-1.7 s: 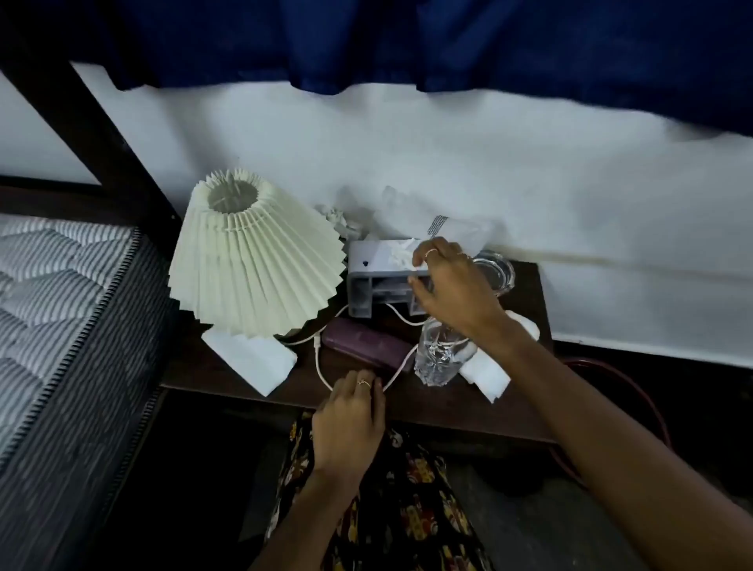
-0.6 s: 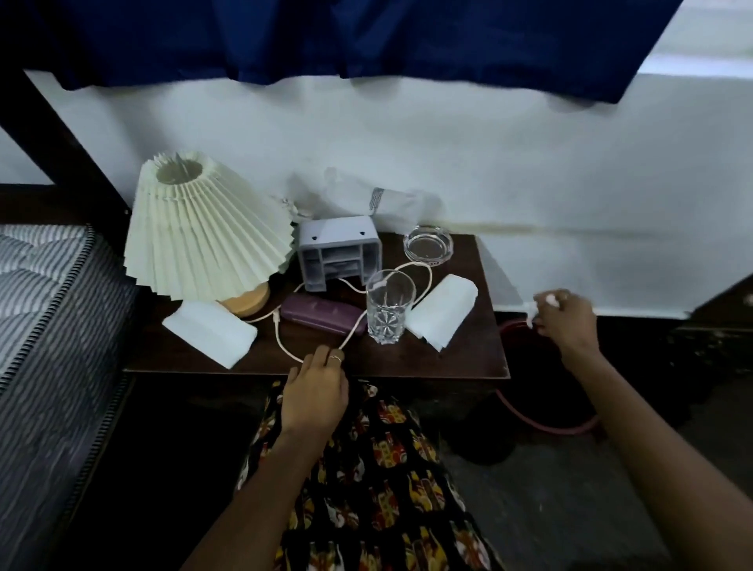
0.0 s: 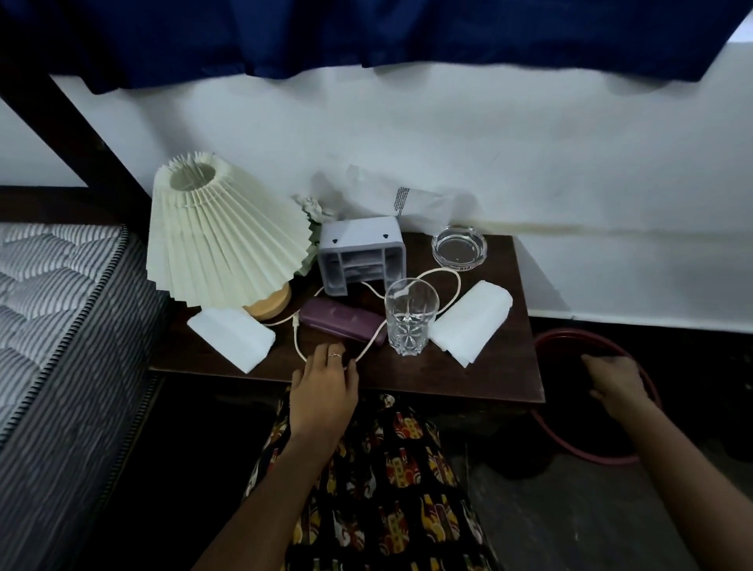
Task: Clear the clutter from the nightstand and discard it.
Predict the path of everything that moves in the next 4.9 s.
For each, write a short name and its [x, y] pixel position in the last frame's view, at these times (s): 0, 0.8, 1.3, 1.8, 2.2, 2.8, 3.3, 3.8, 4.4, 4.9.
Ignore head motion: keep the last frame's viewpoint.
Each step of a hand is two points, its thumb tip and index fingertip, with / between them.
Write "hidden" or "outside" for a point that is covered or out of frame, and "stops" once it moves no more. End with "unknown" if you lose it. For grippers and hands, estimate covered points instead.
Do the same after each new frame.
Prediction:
translucent plastic bag: [400, 201] [392, 198] [407, 158] [608, 323] [548, 401] stops
crumpled white tissue: [311, 207] [311, 207] [311, 207] [311, 207] [311, 207] [311, 207] [316, 209] [407, 161] [595, 363] hidden
left hand: [353, 362]/[344, 350] [372, 366]/[343, 335] [373, 369]/[346, 338] [373, 372]/[340, 341] [376, 373]/[338, 338] [379, 393]/[338, 367] [383, 417]/[340, 393] [374, 368]/[338, 331] [377, 375]/[338, 341] [375, 370]/[339, 332]
right hand: [578, 355]/[578, 365] [413, 200]/[402, 181] [458, 154]/[450, 156] [638, 319]/[630, 317] [595, 360]/[594, 359] [336, 184]/[328, 184] [329, 206]/[309, 212] [418, 169]/[415, 173] [579, 347]/[576, 348] [402, 169]/[399, 174]

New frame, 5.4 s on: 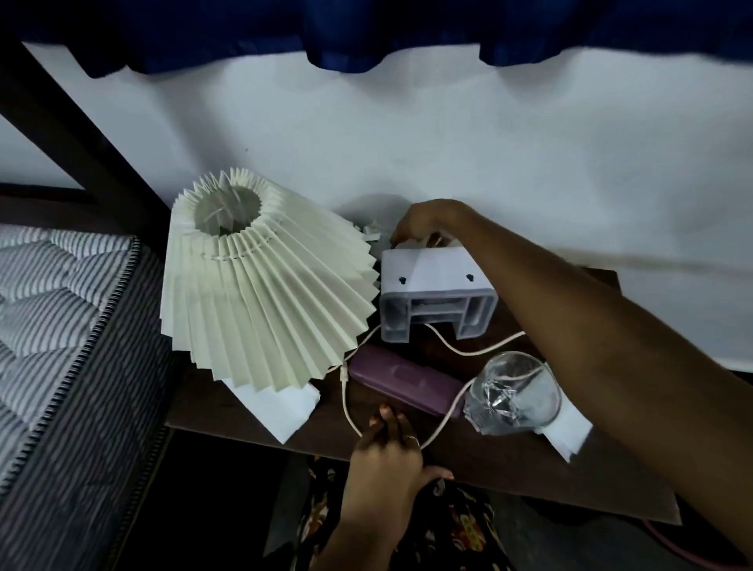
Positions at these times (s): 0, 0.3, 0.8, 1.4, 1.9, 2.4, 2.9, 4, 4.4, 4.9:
small white paper scrap: [408, 244] [416, 243] [683, 276] [682, 482] [682, 482] [682, 482] [682, 482] [682, 482] [682, 482] hidden
crumpled white tissue wad: [374, 235] [374, 235] [374, 235] [374, 235] [374, 235] [373, 233] [401, 224] [745, 469] [687, 489] [687, 489]
left hand: [450, 495]/[391, 467] [458, 530]/[393, 474] [451, 463]/[400, 399] [453, 467]/[404, 433] [450, 464]/[406, 439] [474, 536]/[405, 480] [469, 481]/[410, 443] [460, 468]/[420, 433] [457, 467]/[413, 431] [449, 463]/[402, 439]
right hand: [388, 249]/[400, 244] [414, 239]/[424, 240] [679, 275]/[671, 262] outside/[750, 395] [438, 215]/[424, 215] [390, 219]/[361, 208] [416, 214]/[414, 199] outside outside [444, 228]/[433, 227]

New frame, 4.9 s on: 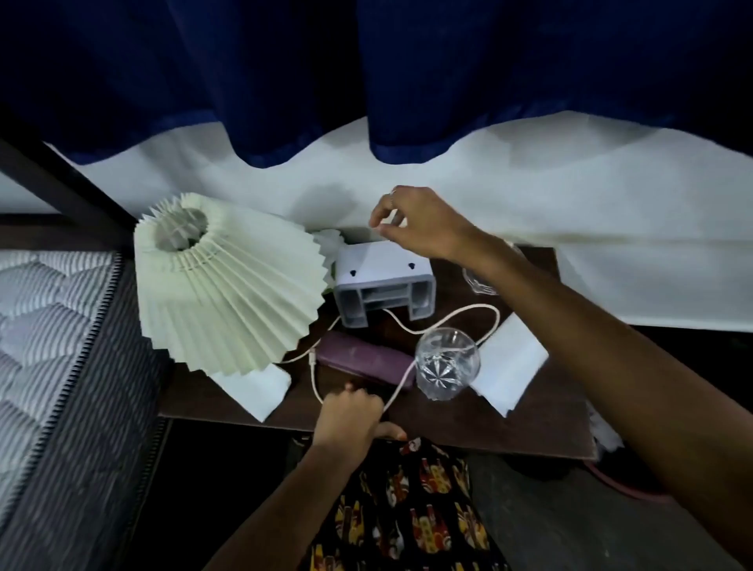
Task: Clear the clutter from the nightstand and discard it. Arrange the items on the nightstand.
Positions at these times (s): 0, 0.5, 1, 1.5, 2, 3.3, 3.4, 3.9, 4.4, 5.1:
white and green wrapper: [328, 250] [320, 234] [304, 217] [458, 225] [641, 389] hidden hidden hidden hidden hidden
table lamp with pleated shade: [226, 286] [226, 286] [226, 286] [226, 286] [226, 286] [226, 286] [226, 286] [226, 286] [225, 293] [253, 247]
left hand: [403, 426]/[365, 410] [401, 424]/[367, 411] [402, 423]/[369, 410] [403, 431]/[372, 406] [407, 431]/[371, 401] [400, 430]/[363, 405] [383, 421]/[359, 388] [308, 465]/[288, 428] [263, 448]/[215, 418] [264, 436]/[218, 416]
right hand: [381, 225]/[373, 225] [319, 249]/[307, 227] [327, 210]/[321, 208] [506, 195]/[474, 198] [675, 384]/[693, 411] [409, 327]/[393, 325] [404, 347]/[387, 346] [338, 398]/[332, 394] [261, 358]/[273, 354] [274, 315]/[289, 312]

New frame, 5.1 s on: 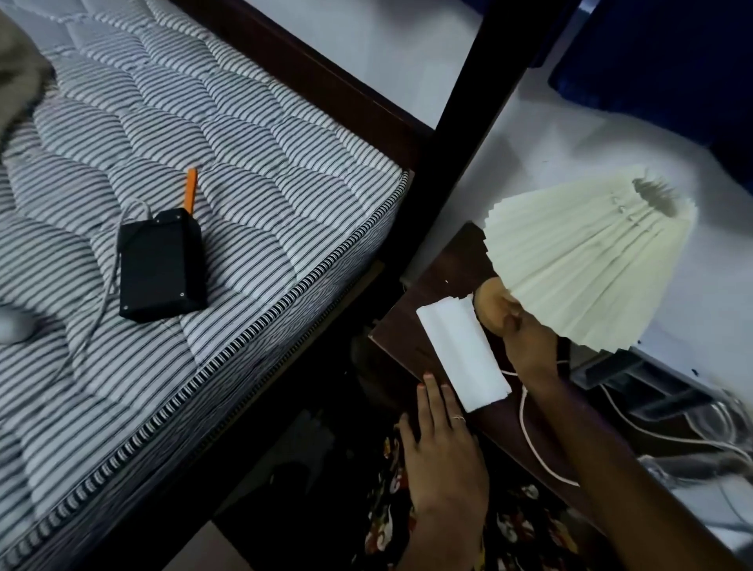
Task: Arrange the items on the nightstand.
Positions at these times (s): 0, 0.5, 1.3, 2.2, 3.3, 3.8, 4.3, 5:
table lamp with pleated shade: [582, 261] [576, 229] [571, 225] stops
grey plastic desk organizer: [647, 383] [647, 383] [647, 383] [646, 358] [692, 331] [670, 368] [643, 363] [643, 363]
small crumpled white tissue: hidden hidden hidden hidden hidden [611, 320] [655, 325] [684, 309]
left hand: [475, 430]/[437, 379] [519, 490]/[477, 415] [504, 448]/[469, 392] [524, 450]/[482, 392] [525, 448]/[480, 387] [527, 446]/[484, 386] [511, 483]/[464, 417] [512, 482]/[463, 408]
right hand: [515, 322]/[512, 326] [508, 289]/[502, 289] [556, 375]/[544, 350] [691, 343]/[669, 324] [726, 313]/[717, 296] [699, 348]/[681, 334] [664, 305]/[640, 317] [678, 317]/[666, 311]

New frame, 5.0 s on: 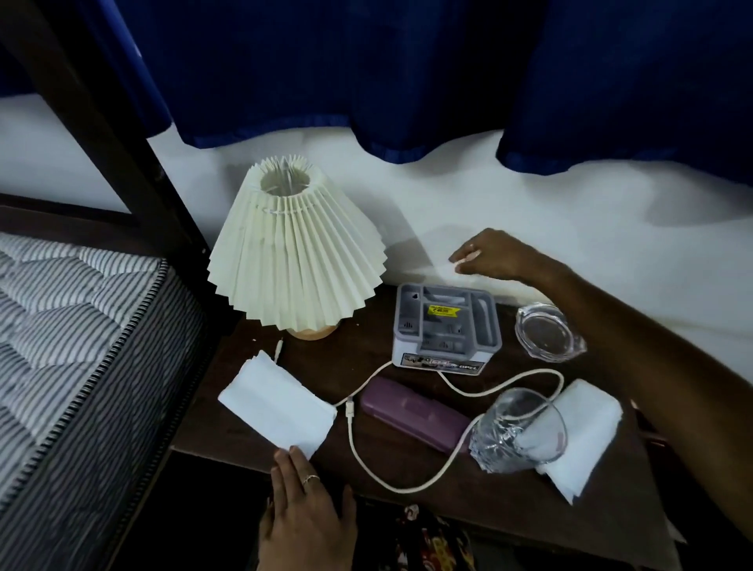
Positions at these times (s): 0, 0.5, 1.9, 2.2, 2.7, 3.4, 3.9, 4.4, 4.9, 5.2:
grey plastic desk organizer: [445, 327] [445, 327] [426, 305] [422, 294] [428, 289] [424, 303] stops
small crumpled white tissue: [467, 255] [739, 497] hidden hidden hidden hidden hidden hidden hidden hidden
folded white paper napkin: [277, 405] [277, 405] [277, 405] [277, 405] [277, 405] [277, 405] [277, 405] [275, 403] [320, 521] outside
left hand: [366, 515]/[300, 463] [362, 505]/[301, 461] [361, 499]/[342, 490] [360, 496]/[342, 486] [359, 495]/[343, 486] [348, 499]/[335, 498] [309, 500]/[293, 468] [303, 494]/[286, 460] [241, 481]/[268, 476] outside/[294, 555]
right hand: [459, 268]/[455, 265] [749, 501]/[743, 491] [447, 316]/[438, 312] [434, 306]/[432, 301] [437, 305]/[433, 300] [400, 345]/[401, 339] [299, 430]/[325, 391] [307, 418]/[316, 402] [368, 545]/[347, 497] outside/[417, 554]

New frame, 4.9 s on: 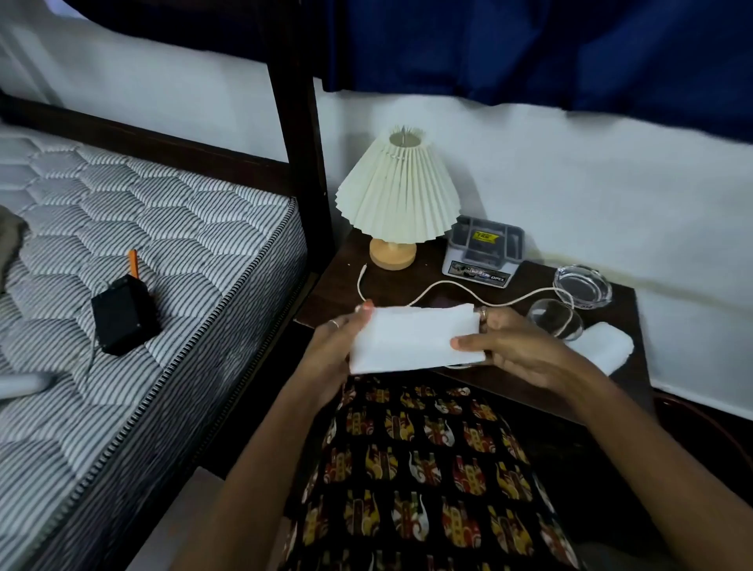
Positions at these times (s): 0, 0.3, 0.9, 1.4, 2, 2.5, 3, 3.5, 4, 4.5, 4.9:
folded white paper napkin: [416, 338] [445, 341] [479, 358] [505, 325] [535, 228] [521, 226] stops
folded white paper napkin: [601, 348] [601, 348] [601, 348] [601, 348] [601, 348] [601, 348] [601, 348] [587, 353] [580, 341] [661, 364] [621, 391]
left hand: [373, 307]/[381, 318] [404, 329]/[413, 328] [427, 344]/[451, 363] [467, 348]/[478, 331] [418, 348]/[420, 329] [415, 350]/[406, 331] [420, 367]/[407, 345] [421, 367]/[410, 346] [421, 364]/[411, 343] [547, 347]/[540, 341] [570, 341]/[574, 353]
right hand: [449, 344]/[437, 320] [490, 348]/[485, 328] [546, 349]/[536, 343] [505, 324]/[502, 319] [550, 223]/[550, 230] [526, 226]/[545, 226] [616, 357]/[637, 370] [567, 329]/[607, 344] [573, 339]/[590, 339] [632, 359]/[625, 341] [586, 376]/[587, 347]

